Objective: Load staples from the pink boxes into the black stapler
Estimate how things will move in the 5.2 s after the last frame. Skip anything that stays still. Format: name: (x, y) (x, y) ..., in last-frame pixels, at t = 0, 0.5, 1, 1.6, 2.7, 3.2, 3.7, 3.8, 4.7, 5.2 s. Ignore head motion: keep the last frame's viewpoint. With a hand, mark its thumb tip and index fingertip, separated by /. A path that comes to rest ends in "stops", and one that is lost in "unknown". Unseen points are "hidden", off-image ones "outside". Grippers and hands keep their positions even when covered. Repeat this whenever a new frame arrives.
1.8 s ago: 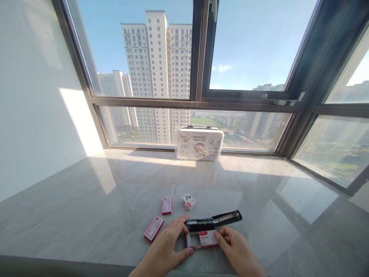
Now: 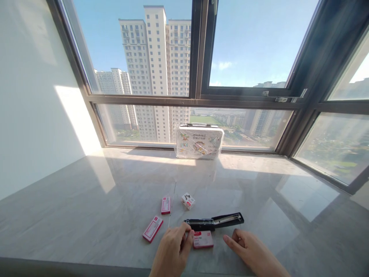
black stapler: (213, 222) (201, 220) (210, 218) (211, 218) (171, 220) (162, 214) (164, 213) stops
pink staple box with red logo: (202, 239) (203, 241) (195, 242) (167, 227) hidden hidden hidden hidden hidden hidden
pink staple box: (165, 205) (165, 205) (165, 205) (165, 205) (155, 204) (150, 200) (151, 199) (151, 200) (151, 200) (151, 203)
small white box: (188, 201) (188, 201) (188, 201) (188, 201) (164, 206) (158, 202) stops
left hand: (193, 233)/(193, 238) (192, 230)/(193, 236) (197, 246)/(194, 240) (173, 223)/(168, 207) (163, 216)/(167, 204) (155, 210)/(161, 202) (157, 210)/(162, 202) (157, 210)/(161, 201) (156, 209)/(161, 201) (158, 215)/(164, 205)
right hand: (224, 235)/(233, 248) (198, 219)/(201, 217) (208, 217)/(212, 217) (209, 216)/(213, 215) (170, 217)/(168, 211) (162, 211)/(160, 209) (164, 211)/(161, 213) (164, 211)/(161, 214) (164, 211)/(161, 215) (206, 208)/(202, 204)

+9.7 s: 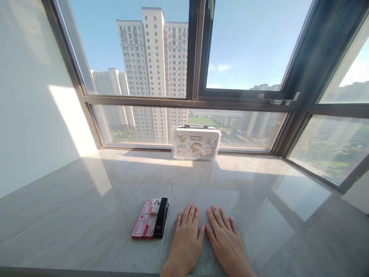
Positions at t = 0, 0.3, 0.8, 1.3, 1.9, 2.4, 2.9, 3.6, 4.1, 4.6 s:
black stapler: (161, 218) (161, 218) (161, 218) (161, 218) (161, 218) (161, 218) (161, 218) (161, 218) (161, 218) (194, 218)
left hand: (204, 227)/(201, 209) (204, 226)/(201, 209) (204, 226)/(201, 208) (204, 227)/(201, 209) (204, 228)/(201, 210) (205, 229)/(201, 211) (204, 230)/(201, 212) (204, 235)/(201, 216) unknown

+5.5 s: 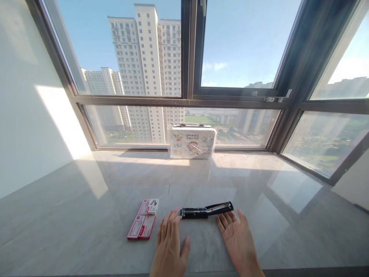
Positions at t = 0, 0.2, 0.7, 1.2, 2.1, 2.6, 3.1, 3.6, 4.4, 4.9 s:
black stapler: (206, 211) (206, 211) (206, 211) (206, 211) (206, 211) (206, 212) (208, 215) (207, 216) (195, 217) (219, 219)
pink staple box with red logo: (147, 227) (147, 227) (198, 238) (200, 237) (202, 238) (199, 237) (199, 237) (199, 237) (199, 237) (192, 229)
left hand: (183, 235)/(180, 215) (157, 240)/(153, 222) (190, 249)/(195, 229) (188, 247)/(193, 224) (189, 241)/(190, 224) (186, 221)/(185, 213) (188, 228)/(189, 222) (188, 229)/(188, 221) (184, 229)/(187, 219) (191, 244)/(199, 219)
right hand: (237, 212)/(229, 208) (232, 225)/(226, 221) (204, 230)/(208, 241) (206, 233)/(203, 234) (214, 241)/(211, 228) (198, 228)/(195, 227) (192, 220)/(189, 219) (204, 227)/(204, 223) (200, 220)/(198, 218) (219, 215)/(213, 217)

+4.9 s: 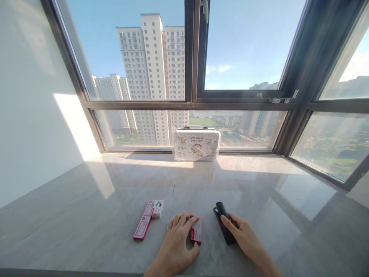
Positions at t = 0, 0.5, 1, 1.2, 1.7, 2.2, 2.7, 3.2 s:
black stapler: (224, 222) (210, 232) (209, 232) (209, 232) (209, 231) (209, 231) (209, 231) (271, 221)
pink staple box with red logo: (197, 231) (201, 241) (198, 240) (198, 240) hidden hidden hidden hidden
larger pink staple box: (142, 228) (142, 228) (146, 234) (170, 240) (201, 237) (262, 233) stops
pink staple box: (149, 209) (149, 209) (149, 209) (149, 209) (149, 209) (144, 216) (191, 232) (265, 226)
left hand: (195, 246)/(204, 221) (201, 259)/(204, 226) (143, 245)/(149, 230) (169, 252)/(173, 234) (208, 258)/(203, 217) (139, 230)/(141, 219) (185, 250)/(190, 226) (177, 218)/(177, 209)
right hand: (223, 217)/(218, 220) (211, 229)/(203, 222) (213, 232)/(210, 223) (213, 232)/(209, 225) (212, 233)/(208, 225) (213, 233)/(210, 225) (213, 233)/(208, 225) (215, 238)/(217, 222)

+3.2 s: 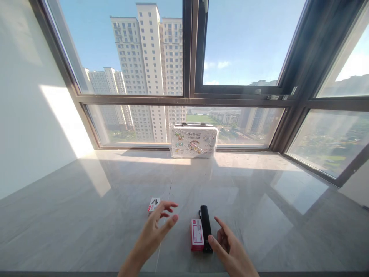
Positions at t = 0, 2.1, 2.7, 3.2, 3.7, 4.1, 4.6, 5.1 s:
left hand: (173, 216)/(174, 206) (189, 213)/(192, 206) (187, 224)/(188, 207) (188, 225)/(188, 207) unknown
right hand: (211, 235)/(214, 219) (235, 256)/(241, 263) (201, 222)/(202, 205) unknown

